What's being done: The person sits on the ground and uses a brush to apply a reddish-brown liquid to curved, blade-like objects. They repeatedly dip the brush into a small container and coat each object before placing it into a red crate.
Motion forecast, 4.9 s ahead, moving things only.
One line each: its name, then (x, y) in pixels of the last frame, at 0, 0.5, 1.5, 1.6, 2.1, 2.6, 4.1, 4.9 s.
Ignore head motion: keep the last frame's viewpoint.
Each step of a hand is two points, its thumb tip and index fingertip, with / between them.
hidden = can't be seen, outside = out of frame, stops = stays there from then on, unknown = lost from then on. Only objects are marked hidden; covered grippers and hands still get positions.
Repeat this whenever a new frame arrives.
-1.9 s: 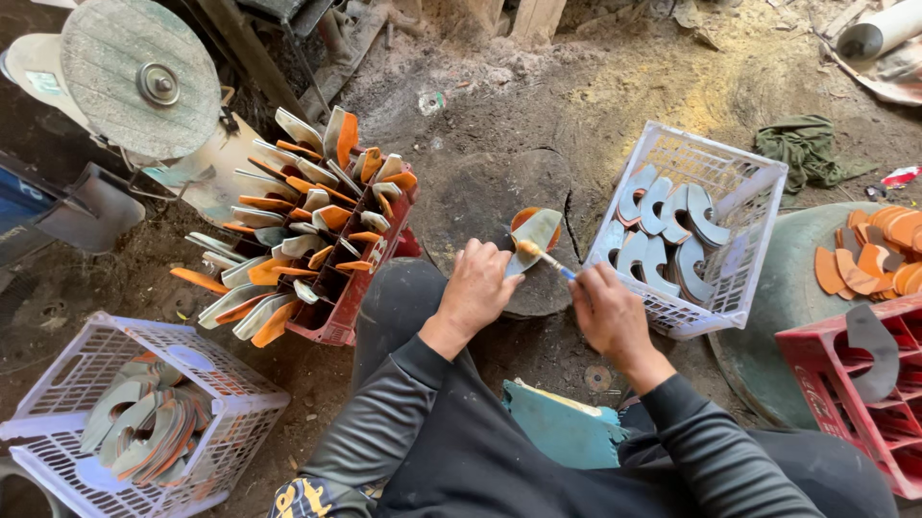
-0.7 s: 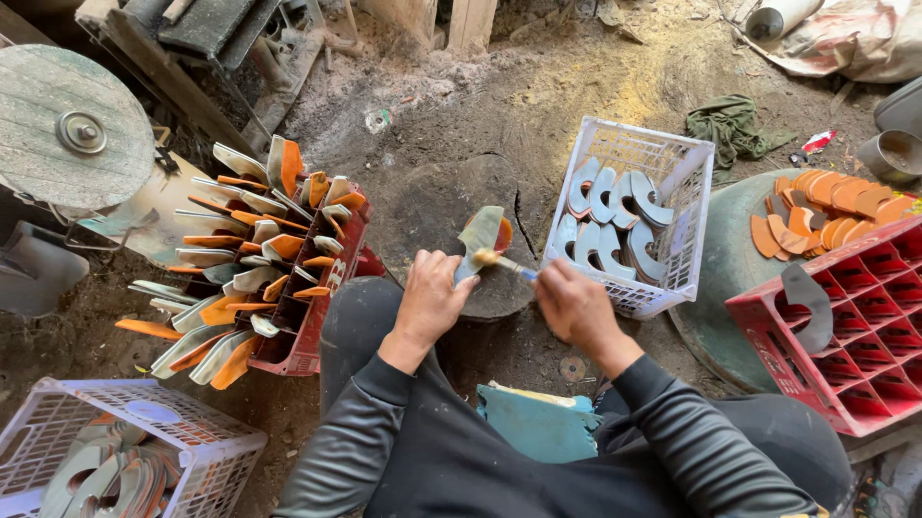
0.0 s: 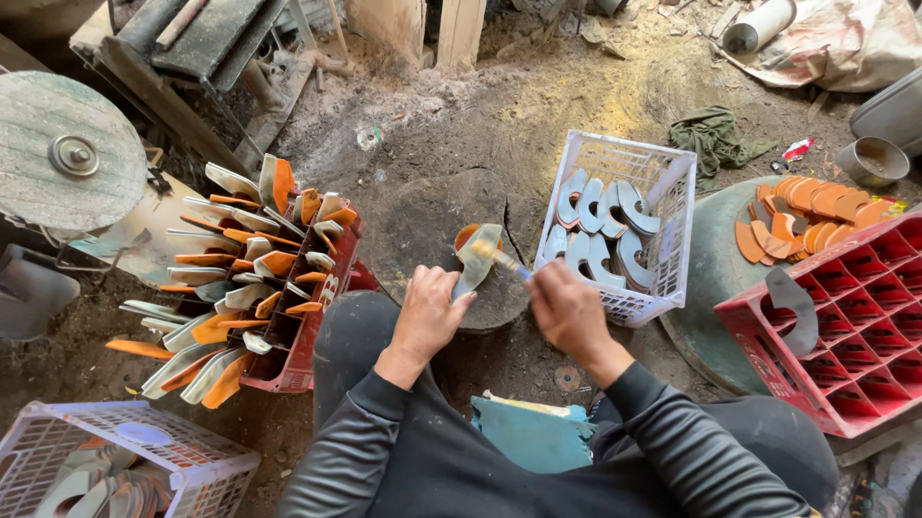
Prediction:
toothbrush with blue and white handle: (509, 263) (538, 258) (638, 268) (647, 267) (657, 266) (665, 268) (640, 270) (577, 228)
pale grey-green curved blade piece: (477, 256) (461, 230) (541, 355) (546, 356) (548, 368) (550, 371) (568, 369) (486, 266)
left hand: (473, 297)/(461, 277) (466, 264)/(477, 245) (523, 307)/(569, 363) (519, 323)/(574, 367) (512, 360)/(572, 369) (514, 374)/(575, 374) (552, 395)/(588, 381) (482, 321)/(470, 288)
right hand: (533, 283)/(543, 285) (525, 280)/(511, 286) (599, 299)/(590, 293) (602, 297)/(593, 294) (599, 298)/(598, 301) (607, 301)/(609, 306) (600, 307)/(587, 296) (585, 247)/(607, 239)

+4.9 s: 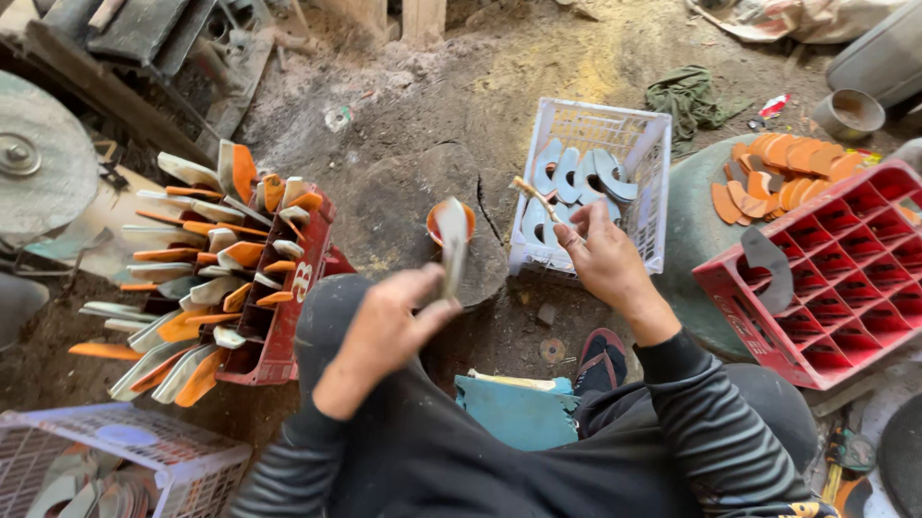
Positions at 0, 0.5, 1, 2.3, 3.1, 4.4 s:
toothbrush with blue and white handle: (547, 209) (470, 234) (487, 220) (484, 221) (461, 241) (486, 216)
pale grey-green curved blade piece: (454, 252) (417, 207) (422, 217) (418, 214) (437, 217) (448, 239)
left hand: (453, 309)/(439, 275) (410, 249)/(393, 229) (411, 256)/(396, 239) (412, 254)/(397, 241) (425, 263)/(412, 244) (433, 277)/(422, 252)
right hand: (555, 227)/(578, 219) (487, 239)/(493, 234) (501, 231)/(517, 224) (502, 231)/(514, 238) (485, 252)/(499, 255) (503, 239)/(514, 241)

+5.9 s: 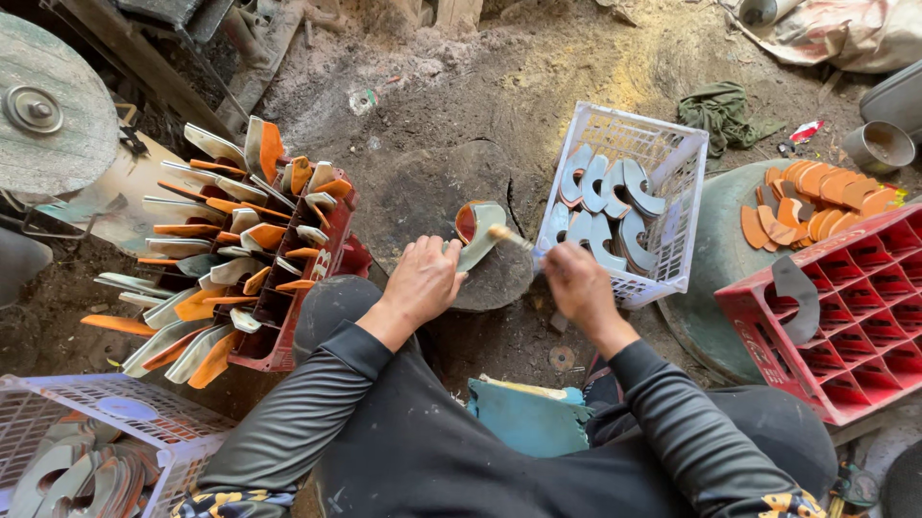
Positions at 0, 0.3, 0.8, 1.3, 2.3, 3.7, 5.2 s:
toothbrush with blue and white handle: (524, 245) (523, 231) (517, 272) (529, 240) (516, 241) (478, 233) (509, 221)
pale grey-green curved blade piece: (481, 237) (487, 248) (486, 244) (482, 237) (483, 237) (436, 243) (422, 234)
left hand: (463, 277)/(453, 255) (450, 274)/(453, 259) (450, 273)/(452, 259) (467, 277)/(455, 254) (467, 278)/(455, 257) (411, 248)/(449, 250) (406, 241)/(436, 239)
right hand: (544, 262)/(550, 262) (546, 249)/(556, 248) (538, 283)/(549, 279) (545, 259)/(556, 262) (542, 251)/(554, 253) (509, 252)/(512, 244) (522, 226)/(537, 232)

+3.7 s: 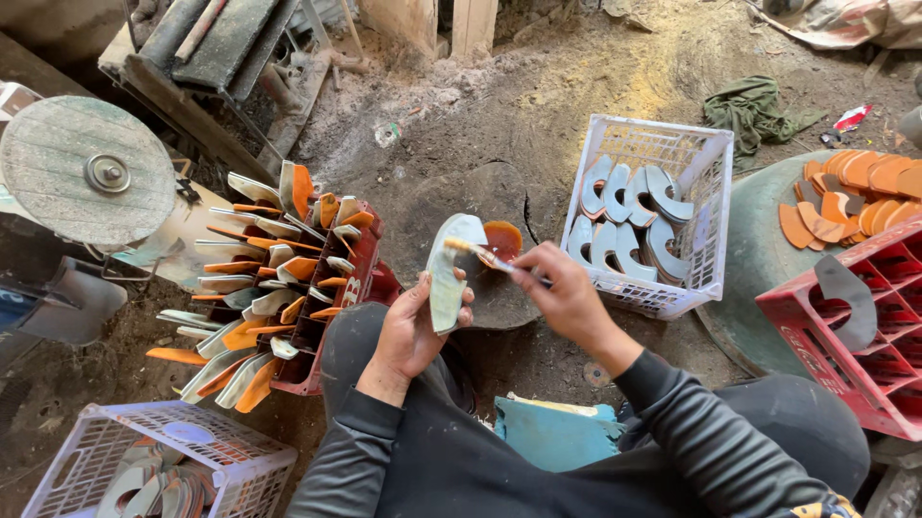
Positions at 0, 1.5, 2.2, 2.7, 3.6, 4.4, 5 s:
toothbrush with blue and white handle: (487, 256) (521, 241) (525, 233) (527, 247) (504, 237) (512, 243) (505, 255)
left hand: (422, 275)/(459, 275) (417, 269)/(446, 265) (420, 269)/(453, 268) (425, 266)/(457, 264) (426, 267)/(464, 269) (436, 278)/(479, 283) (432, 274)/(474, 275)
right hand: (519, 273)/(521, 265) (534, 246)/(549, 251) (549, 240)/(561, 245) (531, 253)/(552, 252) (526, 264)/(527, 265) (525, 272)/(532, 277) (531, 276)/(540, 280)

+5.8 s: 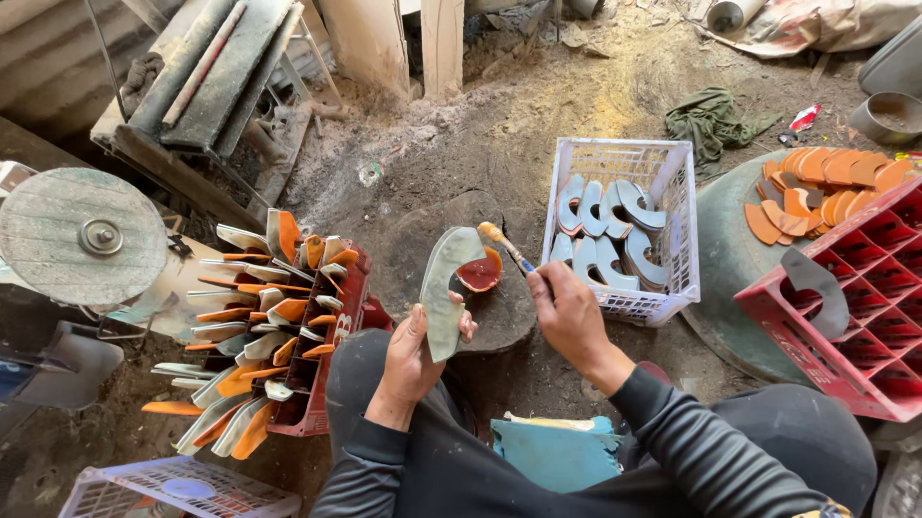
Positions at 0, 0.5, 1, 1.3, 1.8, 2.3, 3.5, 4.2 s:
toothbrush with blue and white handle: (513, 252) (508, 257) (503, 264) (477, 301) (515, 263) (514, 272) (535, 253) (536, 240)
pale grey-green curved blade piece: (439, 288) (449, 292) (449, 291) (448, 291) (450, 292) (446, 289) (452, 291) (385, 320)
left hand: (417, 303)/(458, 298) (425, 305)/(466, 301) (425, 302)/(465, 299) (420, 300)/(462, 302) (421, 299)/(465, 301) (418, 302)/(463, 301) (425, 301)/(470, 299) (404, 331)/(437, 305)
right hand: (531, 275)/(541, 279) (524, 278)/(534, 284) (519, 287)/(530, 292) (500, 318)/(516, 319) (534, 286)/(544, 291) (537, 294)/(545, 299) (553, 279)/(560, 287) (550, 259)/(562, 272)

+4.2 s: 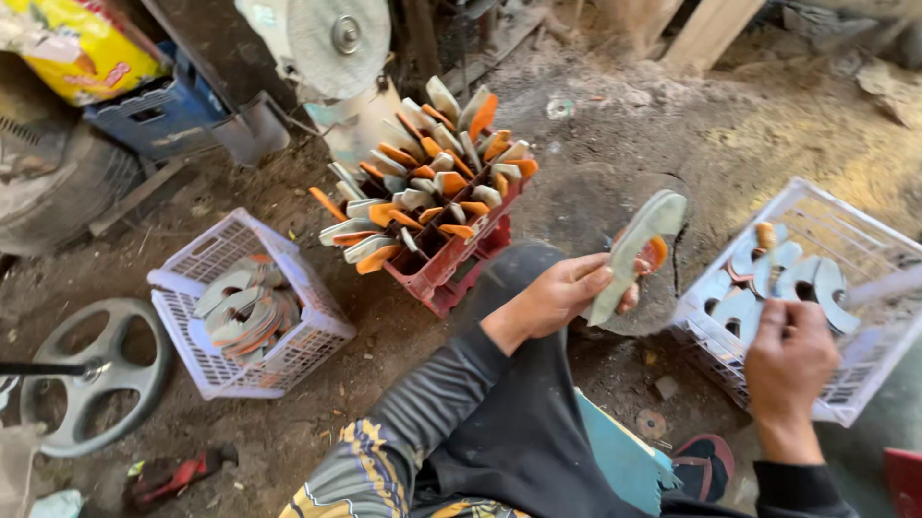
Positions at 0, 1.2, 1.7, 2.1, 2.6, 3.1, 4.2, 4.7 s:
toothbrush with blue and white handle: (772, 270) (737, 286) (732, 289) (756, 273) outside outside (915, 450) (830, 370)
pale grey-green curved blade piece: (631, 252) (413, 275) stops
grey curved blade piece: outside outside outside outside outside outside (793, 415) (743, 331)
left hand: (605, 272)/(640, 269) (405, 262)/(420, 285) (396, 268)/(422, 287) (433, 351)/(429, 366) (496, 297)/(491, 295) (559, 263)/(559, 251) (752, 376)/(755, 393) (717, 369)/(713, 334)
right hand: (775, 299)/(775, 319) (743, 317)/(757, 329) (738, 316)/(751, 332) (764, 311)/(767, 324) outside outside (838, 405)/(845, 393) (801, 359)/(840, 338)

